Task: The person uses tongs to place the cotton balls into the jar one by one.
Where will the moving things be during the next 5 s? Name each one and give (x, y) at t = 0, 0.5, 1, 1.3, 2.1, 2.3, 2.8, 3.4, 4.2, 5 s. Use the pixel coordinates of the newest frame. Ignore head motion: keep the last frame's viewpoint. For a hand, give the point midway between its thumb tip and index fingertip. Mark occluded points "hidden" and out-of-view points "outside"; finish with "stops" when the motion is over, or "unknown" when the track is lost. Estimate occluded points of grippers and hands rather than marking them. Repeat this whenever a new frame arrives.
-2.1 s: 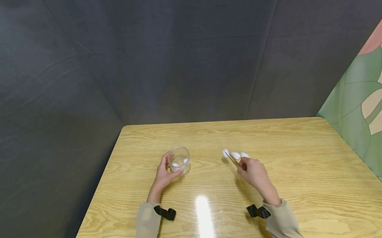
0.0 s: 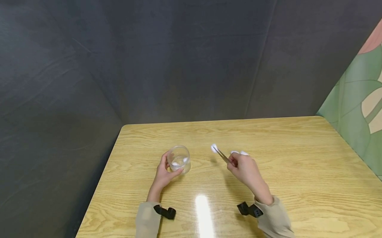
metal tongs: (223, 156) (218, 156) (212, 156) (209, 157) (203, 158) (200, 158) (195, 160) (193, 160) (197, 159) (206, 158)
white cotton ball: (214, 148) (209, 148) (202, 149) (199, 149) (193, 150) (189, 151) (185, 154) hidden hidden hidden
right hand: (235, 165) (229, 164) (223, 165) (220, 165) (214, 165) (211, 165) (206, 167) (205, 167) (209, 167) (218, 167)

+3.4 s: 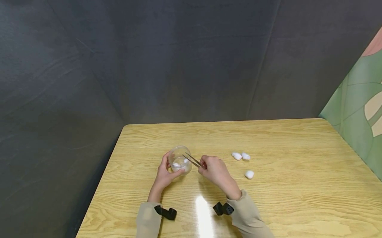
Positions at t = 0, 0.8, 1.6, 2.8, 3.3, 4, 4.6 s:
metal tongs: (194, 161) (198, 160) (207, 159) (221, 163) (225, 165) (235, 170) (247, 176)
right hand: (205, 168) (210, 168) (219, 168) (233, 172) (237, 174) (248, 179) (259, 186)

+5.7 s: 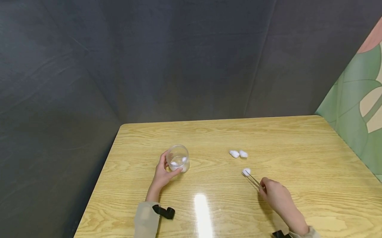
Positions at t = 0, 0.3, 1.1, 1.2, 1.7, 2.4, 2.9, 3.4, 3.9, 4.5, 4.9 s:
metal tongs: (254, 181) (254, 181) (252, 176) (252, 175) (247, 168) (239, 162) (231, 158) (223, 157) (213, 157) (202, 157) (195, 159)
white cotton ball: (247, 172) (246, 172) (244, 167) (243, 165) (239, 158) (231, 152) (223, 149) (214, 147) (204, 148) (193, 148) (185, 152)
right hand: (264, 189) (265, 189) (262, 184) (262, 183) (257, 177) (249, 170) (242, 167) (233, 164) (224, 164) (213, 165) (206, 166)

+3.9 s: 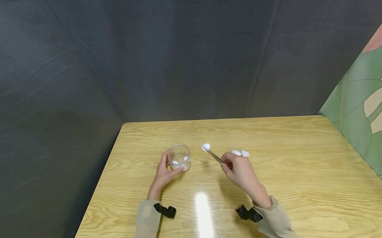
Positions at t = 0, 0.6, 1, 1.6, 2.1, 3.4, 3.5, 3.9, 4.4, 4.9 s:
metal tongs: (215, 156) (204, 156) (196, 158) (192, 159) (192, 159) (208, 157) (210, 157) (217, 156) (225, 157) (233, 157)
white cotton ball: (206, 147) (194, 147) (187, 151) (183, 154) (181, 160) stops
right hand: (226, 164) (215, 164) (207, 166) (204, 166) (204, 166) (220, 166) (221, 166) (227, 165) (236, 164) (245, 164)

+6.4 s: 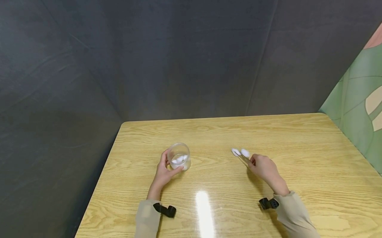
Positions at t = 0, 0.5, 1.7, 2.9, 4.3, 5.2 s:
metal tongs: (244, 158) (243, 158) (236, 155) (222, 155) (198, 155) (194, 156)
white cotton ball: (236, 152) (235, 152) (227, 149) (212, 147) (187, 149) hidden
right hand: (255, 165) (254, 166) (249, 164) (233, 163) (210, 163) (205, 164)

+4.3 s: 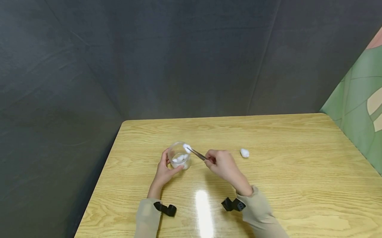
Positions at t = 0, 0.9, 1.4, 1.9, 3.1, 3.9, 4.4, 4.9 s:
metal tongs: (198, 154) (194, 156) (198, 155) (203, 155) (218, 154) (233, 154) (242, 156) (248, 157)
right hand: (210, 162) (206, 164) (209, 163) (214, 162) (229, 163) (244, 163) (253, 165) (258, 165)

